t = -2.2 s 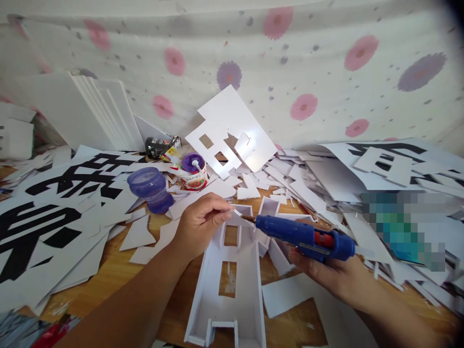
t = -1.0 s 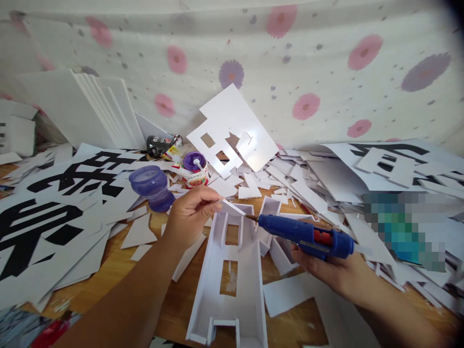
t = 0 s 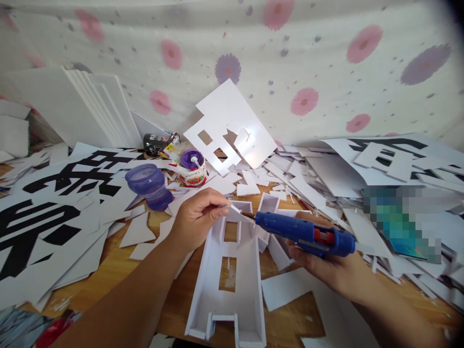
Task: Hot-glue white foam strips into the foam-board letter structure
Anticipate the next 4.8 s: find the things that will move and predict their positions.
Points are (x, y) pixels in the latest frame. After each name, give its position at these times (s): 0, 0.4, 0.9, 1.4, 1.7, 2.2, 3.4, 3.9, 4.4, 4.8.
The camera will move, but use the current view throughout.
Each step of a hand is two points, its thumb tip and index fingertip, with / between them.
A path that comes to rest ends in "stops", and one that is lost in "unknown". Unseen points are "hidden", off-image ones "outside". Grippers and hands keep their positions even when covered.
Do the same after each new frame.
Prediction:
blue hot glue gun: (304, 233) (303, 233) (303, 232) (305, 232) (310, 232) (312, 233) (315, 234) (314, 234) (312, 236) (317, 232)
small white rectangular foam strip: (235, 209) (235, 209) (233, 207) (232, 208) (234, 211) (231, 207) (232, 201) (231, 200) (231, 197) (234, 201)
left hand: (230, 209)/(231, 208) (230, 208)/(231, 208) (224, 204)/(224, 204) (224, 204)/(221, 202) (229, 205)/(223, 203) (226, 202)/(220, 201) (226, 202)/(217, 205) (225, 202)/(217, 204) (226, 201)/(217, 202) (230, 210)/(229, 217)
right hand: (291, 244)/(295, 251) (293, 244)/(302, 252) (295, 242)/(306, 254) (294, 242)/(304, 251) (296, 243)/(308, 257) (296, 239)/(304, 252) (294, 238)/(300, 248) (294, 242)/(299, 251) (293, 243)/(300, 254) (294, 235)/(301, 248)

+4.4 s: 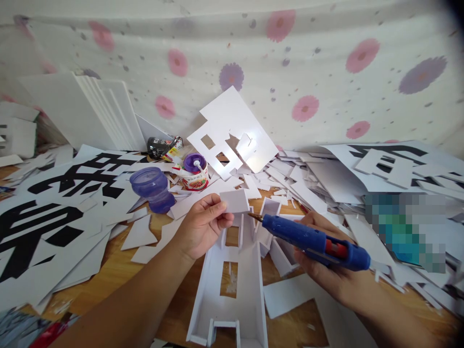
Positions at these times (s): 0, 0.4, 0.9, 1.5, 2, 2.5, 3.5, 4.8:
blue hot glue gun: (315, 242) (320, 237) (315, 241) (317, 241) (322, 236) (313, 243) (314, 247) (308, 252)
left hand: (229, 205)/(220, 206) (234, 213)/(232, 221) (240, 216)/(235, 224) (239, 217)/(233, 226) (241, 218)/(237, 223) (240, 216)/(234, 223) (241, 217)/(233, 225) (239, 216)/(229, 223)
right hand: (296, 248)/(303, 259) (297, 240)/(304, 253) (299, 245)/(305, 257) (301, 242)/(303, 252) (303, 239)/(305, 250) (297, 245)/(305, 259) (299, 249)/(302, 256) (294, 258)/(300, 261)

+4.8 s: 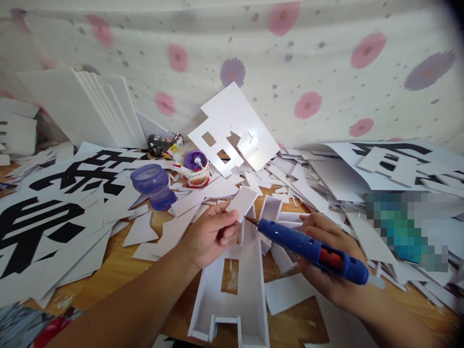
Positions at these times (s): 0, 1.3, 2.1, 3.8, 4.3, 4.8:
blue hot glue gun: (310, 249) (313, 249) (322, 235) outside outside outside
right hand: (296, 255)/(302, 258) (299, 253)/(312, 261) (304, 238)/(312, 253) outside outside outside

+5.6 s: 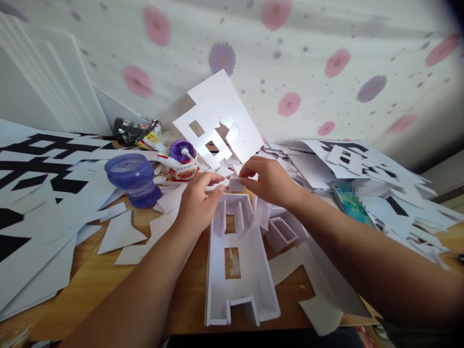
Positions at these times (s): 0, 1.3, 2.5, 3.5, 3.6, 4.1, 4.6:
small white rectangular foam strip: (223, 183) (228, 193) (227, 193) (225, 193) (225, 193) (227, 194) (233, 197)
left hand: (222, 187)/(225, 181) (226, 205)/(225, 187) (224, 208)/(222, 207) (227, 208)/(223, 209) (227, 208)/(223, 209) (226, 208)/(224, 211) (220, 202)/(224, 207)
right hand: (241, 181)/(242, 184) (235, 195)/(235, 198) (235, 200)/(235, 203) (232, 201)/(234, 207) (233, 202)/(234, 207) (233, 201)/(232, 204) (249, 201)/(247, 208)

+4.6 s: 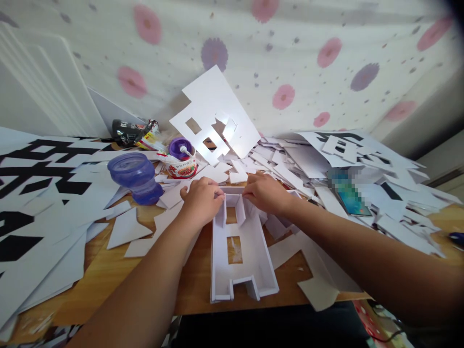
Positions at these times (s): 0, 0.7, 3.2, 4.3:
blue hot glue gun: (457, 240) (457, 240) (450, 194) (257, 187)
right hand: (247, 192)/(246, 200) (245, 194)/(245, 202) (407, 204)/(397, 206) (270, 201)/(269, 199)

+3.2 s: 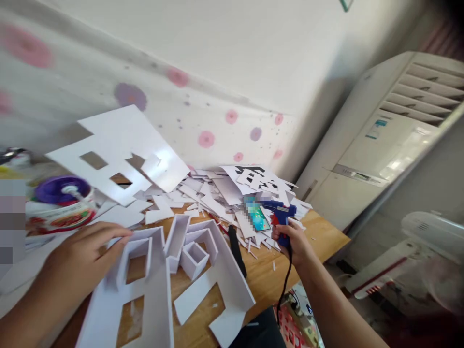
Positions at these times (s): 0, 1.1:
blue hot glue gun: (280, 213) (157, 231)
right hand: (273, 221)/(272, 223) (182, 241)/(182, 238)

